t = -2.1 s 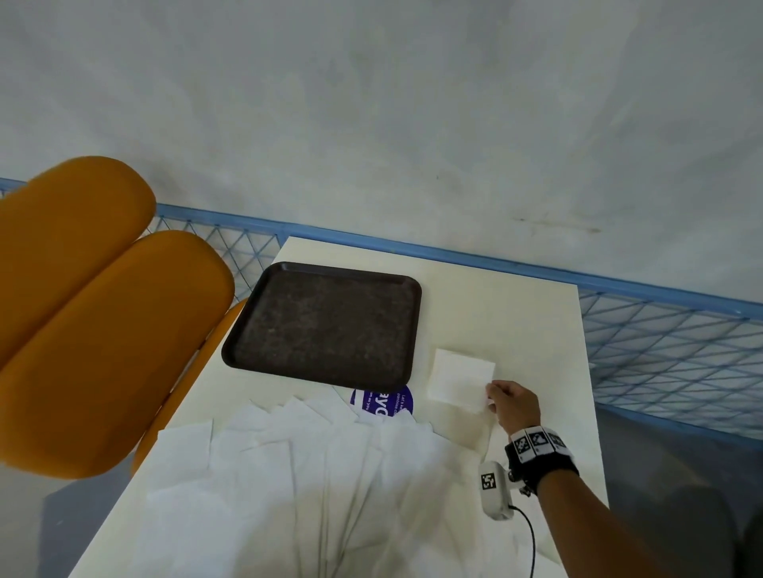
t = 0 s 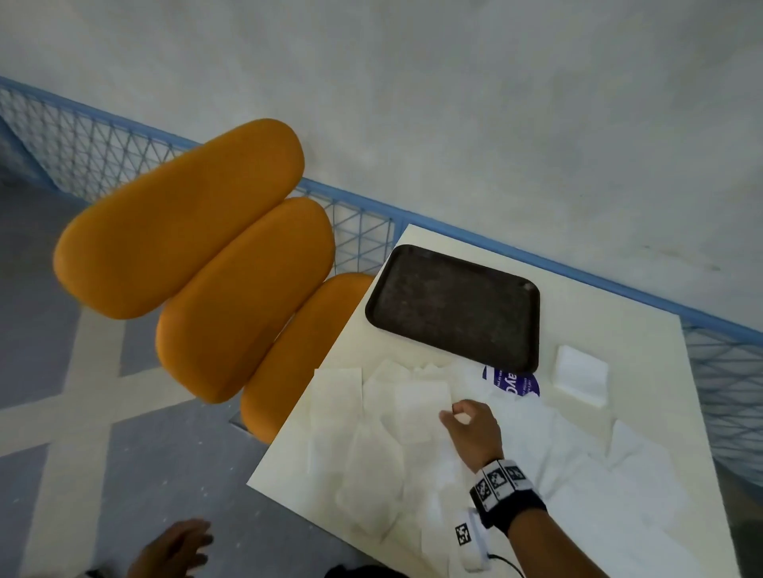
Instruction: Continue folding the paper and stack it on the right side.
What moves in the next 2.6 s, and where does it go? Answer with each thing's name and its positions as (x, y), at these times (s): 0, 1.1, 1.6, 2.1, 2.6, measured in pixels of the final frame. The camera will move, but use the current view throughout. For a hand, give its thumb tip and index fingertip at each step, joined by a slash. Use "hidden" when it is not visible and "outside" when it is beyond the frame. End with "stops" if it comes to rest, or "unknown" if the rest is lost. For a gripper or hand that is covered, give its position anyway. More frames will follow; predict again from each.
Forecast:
white paper napkin: hidden (432, 418) (420, 418) (423, 433) (424, 389)

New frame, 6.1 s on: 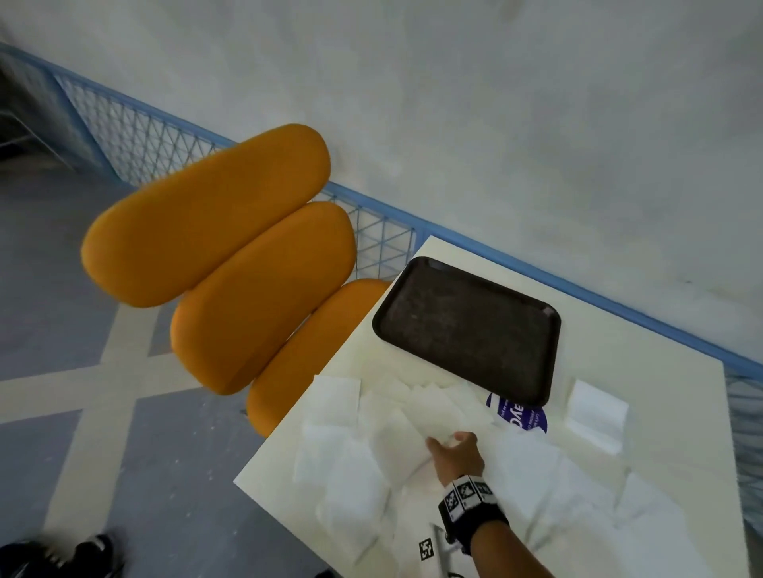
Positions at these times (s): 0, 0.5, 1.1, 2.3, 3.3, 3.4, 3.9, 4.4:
white paper napkin: (401, 446) (399, 448) (432, 445) (522, 435) (541, 445) (547, 444) (556, 445) (574, 432)
right hand: (427, 444)/(453, 440) (436, 441)/(439, 448) (470, 420)/(466, 432) (560, 439)/(557, 436) (590, 438)/(587, 445) (584, 443)/(581, 441) (594, 456)/(596, 455) unknown

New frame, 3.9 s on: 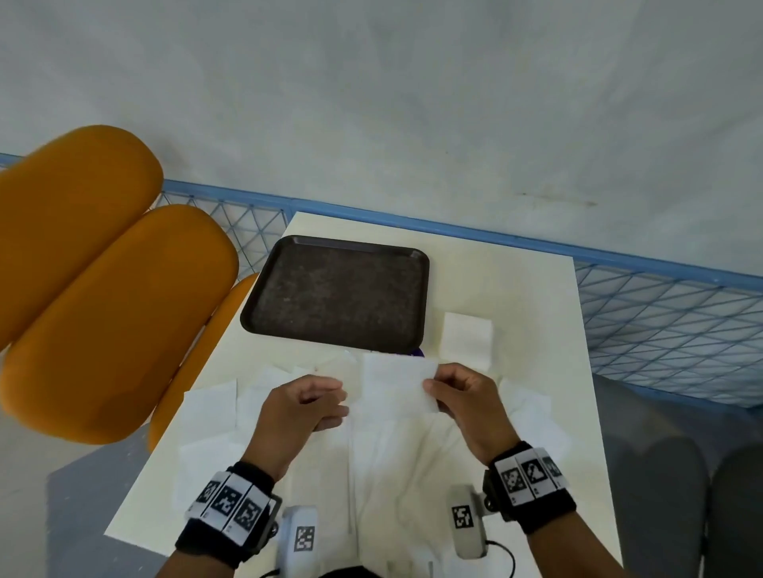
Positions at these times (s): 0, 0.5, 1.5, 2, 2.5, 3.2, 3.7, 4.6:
white paper napkin: (397, 385) (427, 365) (468, 337) stops
white paper napkin: hidden hidden hidden hidden hidden (268, 409) (305, 440) (364, 443)

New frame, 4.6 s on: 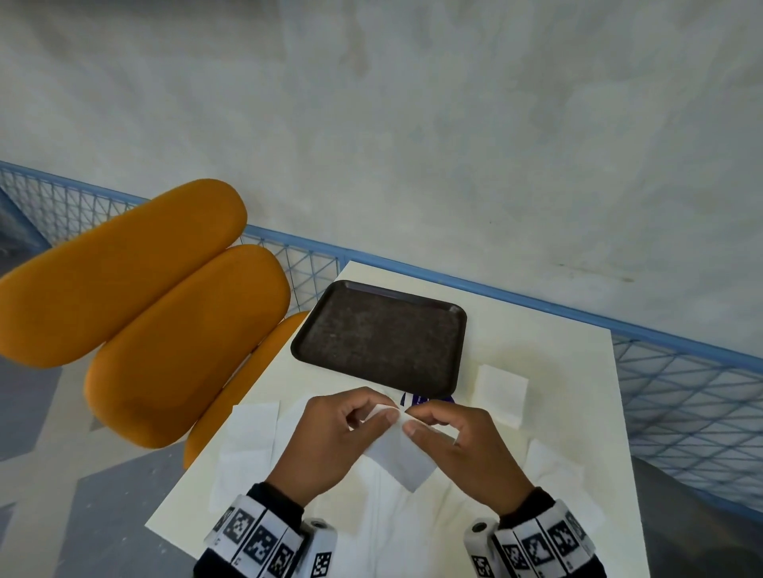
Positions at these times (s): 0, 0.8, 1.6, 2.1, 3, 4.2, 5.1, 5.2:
white paper napkin: (405, 453) (415, 427) (435, 421) (463, 408) (497, 392) stops
left hand: (395, 413)/(397, 411) (396, 394)/(398, 399) (367, 433)/(373, 433) unknown
right hand: (406, 424)/(404, 423) (458, 396)/(450, 403) (467, 424)/(465, 424) unknown

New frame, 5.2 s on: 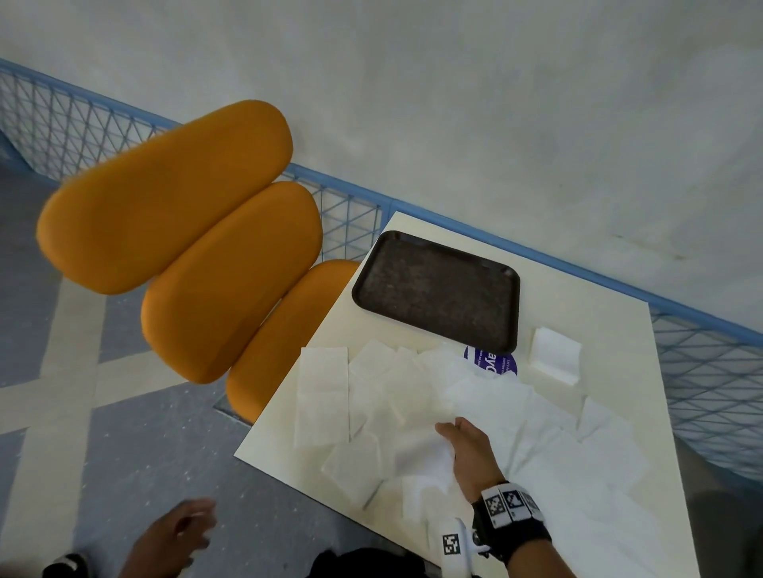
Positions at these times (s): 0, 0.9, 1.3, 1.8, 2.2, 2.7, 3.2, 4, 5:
white paper napkin: hidden (476, 409) (511, 410) (550, 405) (587, 429) (594, 409) (576, 416) hidden (562, 351)

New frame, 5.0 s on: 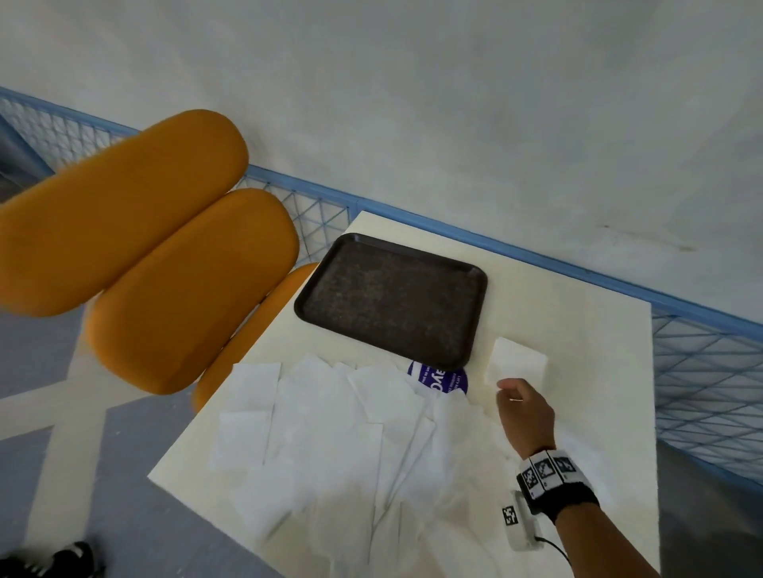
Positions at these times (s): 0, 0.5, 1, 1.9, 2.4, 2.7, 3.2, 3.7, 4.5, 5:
white paper napkin: hidden hidden hidden (269, 405) (269, 433) (254, 418) (276, 412) (323, 419) (405, 408) (487, 388)

